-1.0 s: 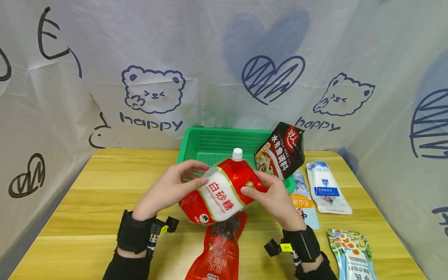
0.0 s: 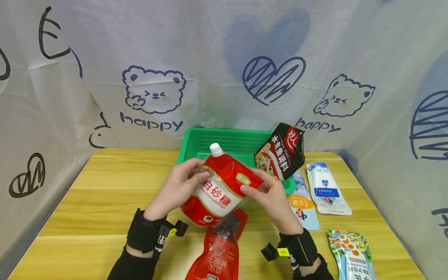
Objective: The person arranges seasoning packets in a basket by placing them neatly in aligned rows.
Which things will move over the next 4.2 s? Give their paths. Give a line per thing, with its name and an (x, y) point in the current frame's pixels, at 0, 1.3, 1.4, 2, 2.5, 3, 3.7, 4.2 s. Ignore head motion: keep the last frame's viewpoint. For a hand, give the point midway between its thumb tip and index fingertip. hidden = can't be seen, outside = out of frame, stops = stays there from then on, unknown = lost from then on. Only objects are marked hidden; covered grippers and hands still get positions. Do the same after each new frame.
red and white spouted sugar pouch: (220, 189) (230, 177) (235, 173) (270, 152) (262, 155) (260, 157) stops
left hand: (210, 171) (207, 160) (204, 158) (203, 164) (209, 177) (210, 183) stops
right hand: (241, 176) (245, 174) (250, 171) (275, 153) (266, 159) stops

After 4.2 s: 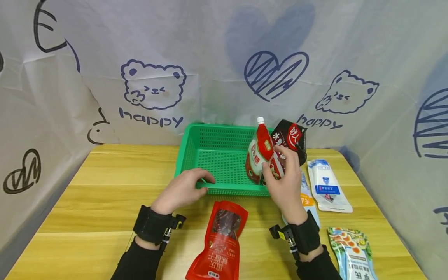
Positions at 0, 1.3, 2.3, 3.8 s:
red dried chili packet: (221, 243) (221, 243) (222, 244) (222, 225)
left hand: (211, 184) (205, 189) (223, 222) (221, 197)
right hand: (266, 154) (240, 185) (240, 185) (245, 176)

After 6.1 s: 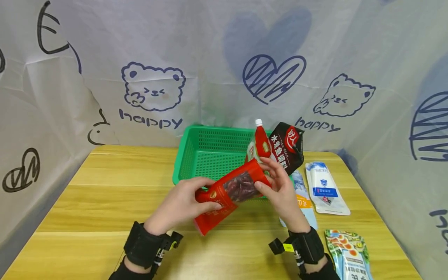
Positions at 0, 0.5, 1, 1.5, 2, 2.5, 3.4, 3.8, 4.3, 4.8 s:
red dried chili packet: (230, 195) (228, 202) (227, 201) (227, 185) (225, 182) (222, 191) (223, 197) (226, 186) (230, 181) (227, 185)
left hand: (219, 194) (217, 201) (216, 198) (202, 166) (207, 173) (208, 179) (213, 184) (207, 171) (222, 181) (219, 183)
right hand: (255, 168) (243, 185) (245, 187) (251, 177) (249, 176) (241, 181) (228, 194) (236, 185) (239, 180) (240, 178)

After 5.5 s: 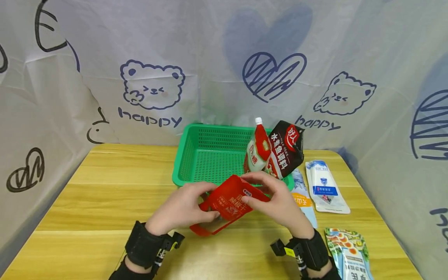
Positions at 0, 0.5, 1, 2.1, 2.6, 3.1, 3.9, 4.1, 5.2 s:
red dried chili packet: (227, 204) (227, 208) (232, 195) (234, 151) (239, 157) (240, 158) (242, 152) stops
left hand: (220, 201) (220, 205) (216, 183) (202, 181) stops
right hand: (240, 184) (234, 193) (242, 178) (235, 136) (240, 135) (240, 133) (246, 125) (261, 127) (304, 164)

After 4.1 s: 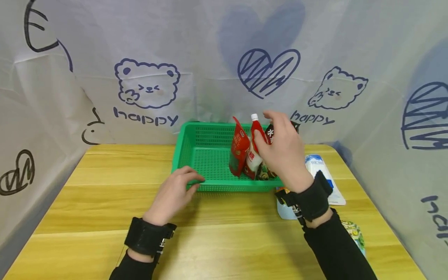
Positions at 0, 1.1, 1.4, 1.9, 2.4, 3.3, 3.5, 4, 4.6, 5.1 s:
light blue and orange salt packet: (286, 205) (286, 205) (286, 205) (294, 195) (292, 194) (311, 188) (316, 184) (332, 177) hidden (243, 165)
right hand: (257, 123) (300, 159) (293, 167) (289, 171) (291, 172) (309, 161) (316, 158) (329, 150) (295, 147) (252, 149)

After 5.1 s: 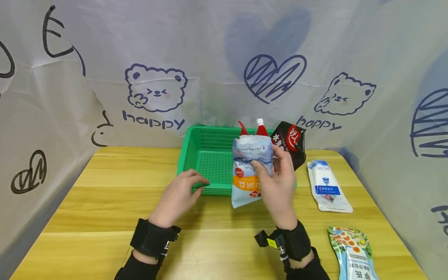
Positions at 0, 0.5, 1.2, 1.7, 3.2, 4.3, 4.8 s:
light blue and orange salt packet: (251, 171) (237, 177) (219, 190) (217, 189) (215, 182) (217, 197) (217, 189)
left hand: (205, 185) (207, 177) (209, 169) (208, 169) (198, 162) (208, 184) (204, 177)
right hand: (258, 154) (244, 161) (222, 170) (220, 171) (224, 186) (223, 197) (230, 180)

